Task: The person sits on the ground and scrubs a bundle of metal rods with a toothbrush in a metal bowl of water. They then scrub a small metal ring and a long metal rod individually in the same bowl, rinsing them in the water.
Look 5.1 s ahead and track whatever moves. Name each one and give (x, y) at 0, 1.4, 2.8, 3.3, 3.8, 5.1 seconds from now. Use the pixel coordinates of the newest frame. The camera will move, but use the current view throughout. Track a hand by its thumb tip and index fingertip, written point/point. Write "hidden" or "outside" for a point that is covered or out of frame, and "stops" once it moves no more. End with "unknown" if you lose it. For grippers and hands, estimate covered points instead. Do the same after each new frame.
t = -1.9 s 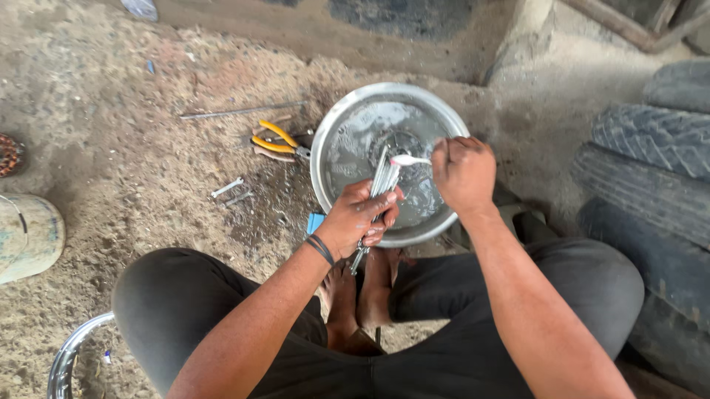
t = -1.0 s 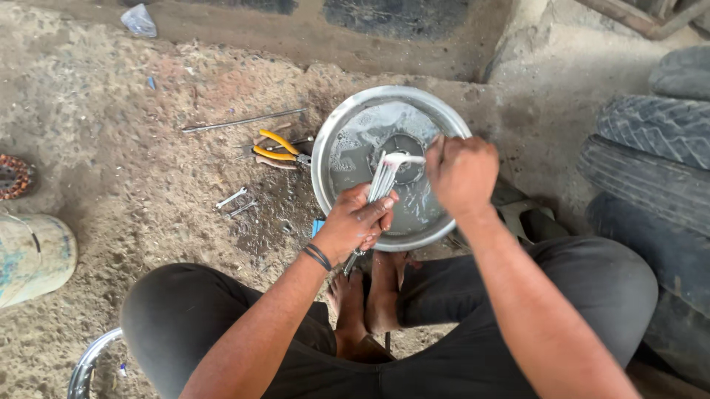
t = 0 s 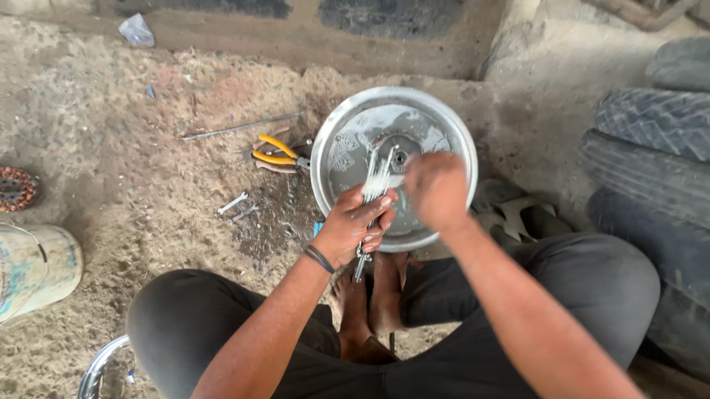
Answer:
bundle of metal spokes: (371, 211) (344, 189) (355, 205) (355, 198) (360, 210) (363, 213)
green and white toothbrush with pink bristles: (406, 180) (383, 181) (503, 97) (411, 143) (404, 139) (492, 93)
left hand: (388, 200)/(392, 197) (345, 168)/(348, 150) (365, 176)/(376, 172) (368, 183)/(379, 177) (378, 202)/(394, 201) (383, 198)/(392, 201)
right hand: (413, 166)/(417, 175) (380, 175)/(376, 198) (437, 141)/(437, 134) (391, 158)/(400, 150) (391, 166)/(389, 166) (440, 124)/(442, 129)

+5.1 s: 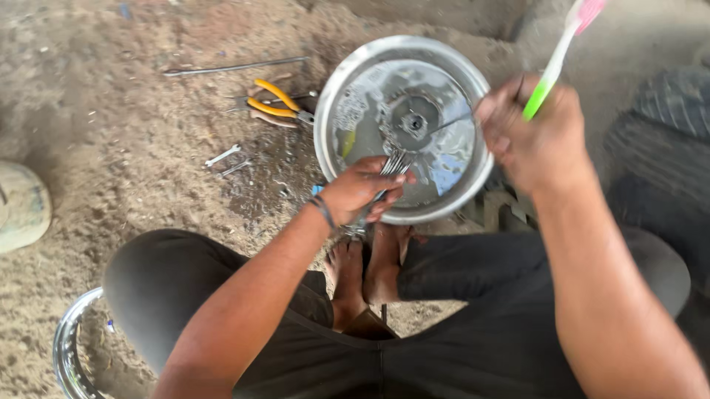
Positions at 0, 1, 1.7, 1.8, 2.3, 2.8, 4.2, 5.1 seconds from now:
bundle of metal spokes: (378, 191) (392, 190) (389, 197) (391, 199) (388, 195) (378, 190) (358, 196) (386, 233)
green and white toothbrush with pink bristles: (555, 67) (429, 130) (434, 132) (441, 124) (424, 125) (513, 77) (415, 186) (370, 181)
left hand: (404, 177)/(410, 181) (413, 193)/(425, 193) (413, 196)/(425, 196) (414, 196)/(427, 199) (410, 189)/(421, 196) (399, 162)/(412, 157) (363, 186)/(378, 172) (409, 226)/(417, 222)
right hand: (485, 99)/(486, 105) (417, 159)/(417, 160) (430, 165)/(424, 158) (432, 155)/(428, 152) (427, 166)/(417, 158) (471, 135)/(470, 124) (417, 190)/(416, 183) (367, 164)/(363, 179)

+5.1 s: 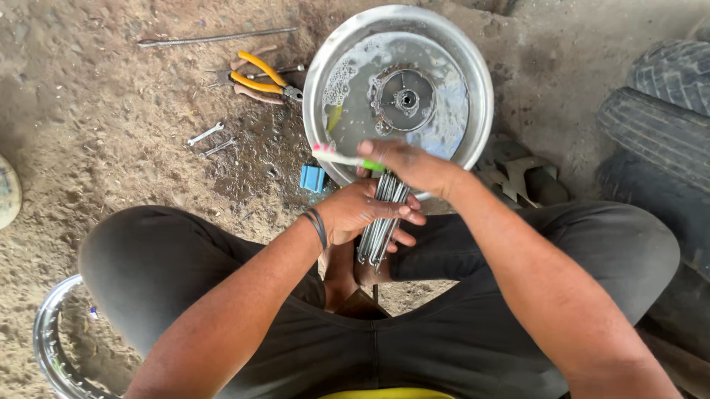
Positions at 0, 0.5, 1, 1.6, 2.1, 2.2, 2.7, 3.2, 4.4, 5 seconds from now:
bundle of metal spokes: (383, 216) (375, 208) (365, 199) (364, 194) (368, 190) (370, 168) (344, 158) (359, 164) (368, 162) (361, 138)
green and white toothbrush with pink bristles: (366, 163) (421, 166) (420, 161) (427, 160) (432, 150) (441, 145) (434, 153) (421, 165) (426, 154) (418, 147)
left hand: (407, 209)/(414, 205) (392, 189)/(405, 179) (383, 185)/(390, 184) (381, 182)/(391, 181) (387, 185)/(400, 186) (388, 173)/(390, 168) (359, 150)/(357, 145) (369, 163)/(374, 143) (376, 162)/(372, 149) (378, 126)/(382, 133)
right hand: (364, 145)/(358, 162) (426, 172)/(427, 162) (417, 163)/(431, 160) (425, 162)/(437, 157) (428, 156)/(441, 155) (437, 145)/(445, 143) (420, 163)/(432, 162) (421, 164)/(434, 157) (433, 158)/(448, 151) (406, 140)/(400, 152)

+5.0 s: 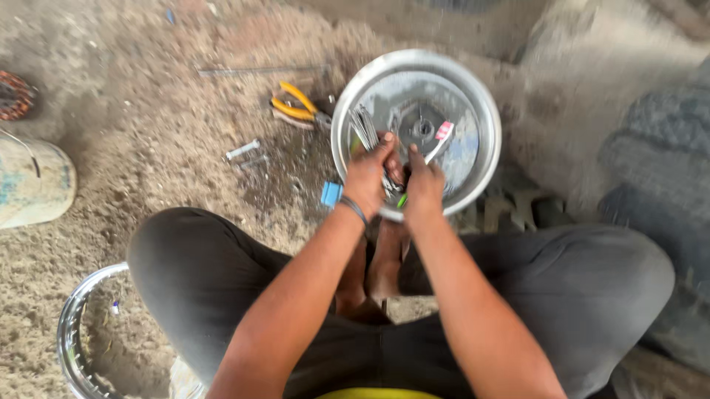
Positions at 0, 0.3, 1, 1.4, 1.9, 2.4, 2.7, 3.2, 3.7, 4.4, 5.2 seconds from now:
bundle of metal spokes: (373, 150) (369, 159) (370, 141) (375, 132) (385, 132) (387, 123) (389, 133) (379, 138) (377, 133) (375, 132) (328, 181)
green and white toothbrush with pink bristles: (425, 163) (433, 178) (427, 162) (435, 145) (422, 164) (423, 155) (426, 162) (419, 162) (417, 157) (414, 157) (384, 195)
left hand: (389, 139)/(392, 146) (380, 156)/(378, 153) (380, 137)/(381, 141) (381, 122)/(383, 123) (399, 139)/(402, 104) (395, 136)/(404, 100) (388, 141)/(402, 104) (384, 136)/(393, 101) (381, 131)/(395, 107) (386, 124)/(393, 108) (337, 184)/(345, 145)
right hand: (414, 156)/(407, 167) (425, 161)/(418, 164) (408, 148)/(403, 147) (421, 132)/(418, 129) (410, 147)/(396, 147) (400, 150)/(395, 144) (402, 154)/(398, 145) (395, 153)/(394, 143) (394, 153)/(390, 145) (389, 150)/(388, 148) (356, 199)/(360, 206)

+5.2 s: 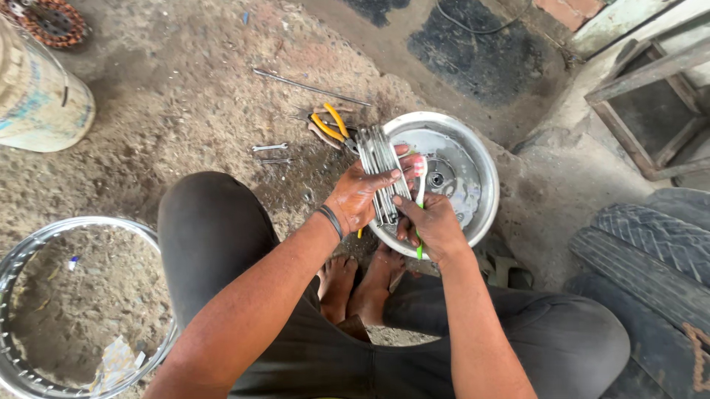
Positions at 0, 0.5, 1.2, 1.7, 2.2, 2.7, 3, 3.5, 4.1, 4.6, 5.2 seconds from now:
bundle of metal spokes: (384, 175) (402, 207) (414, 214) (420, 225) (414, 217) (415, 183) (413, 188) (420, 210) (420, 220) (419, 223) (421, 214)
green and white toothbrush with pink bristles: (420, 205) (447, 213) (448, 217) (465, 205) (491, 189) (417, 253) (407, 260) (469, 197) (465, 195) (453, 211) (473, 205)
left hand: (397, 178)/(405, 153) (417, 208)/(429, 198) (429, 217)/(437, 217) (432, 229)/(443, 229) (430, 210)/(438, 207) (429, 186)/(438, 176) (425, 184)/(432, 177) (433, 212)/(443, 214) (431, 223)/(438, 227) stops
right hand: (396, 201)/(396, 209) (455, 217)/(446, 196) (458, 217)/(460, 204) (466, 209)/(472, 206) (472, 197)/(483, 191) (399, 262)/(382, 250) (395, 270)/(378, 251) (464, 205)/(470, 194) (462, 210)/(469, 198) (461, 214)/(467, 201) (466, 219)/(476, 211)

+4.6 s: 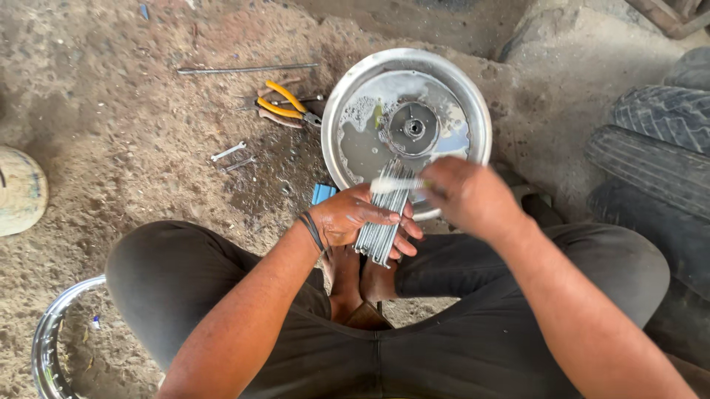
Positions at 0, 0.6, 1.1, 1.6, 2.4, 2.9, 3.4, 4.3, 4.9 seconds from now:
bundle of metal spokes: (384, 214) (382, 204) (385, 212) (387, 211) (404, 225) (405, 223) (397, 218) (389, 203) (352, 167)
green and white toothbrush with pink bristles: (422, 184) (442, 168) (434, 177) (457, 129) (422, 163) (428, 174) (434, 167) (446, 172) (416, 237)
left hand: (396, 216)/(408, 212) (395, 211)/(407, 208) (398, 214)/(411, 211) (398, 218)/(411, 217) (415, 221)/(434, 213) (416, 221)/(439, 213) (409, 216)/(430, 206) (403, 197)/(416, 190) (363, 163)/(368, 143)
right hand: (431, 184)/(433, 168) (440, 186)/(447, 175) (435, 189)/(440, 175) (444, 154)/(440, 145) (410, 175)/(406, 169) (409, 185)/(400, 170) (428, 177)/(432, 175) (439, 176)/(449, 170) (395, 260)/(384, 244)

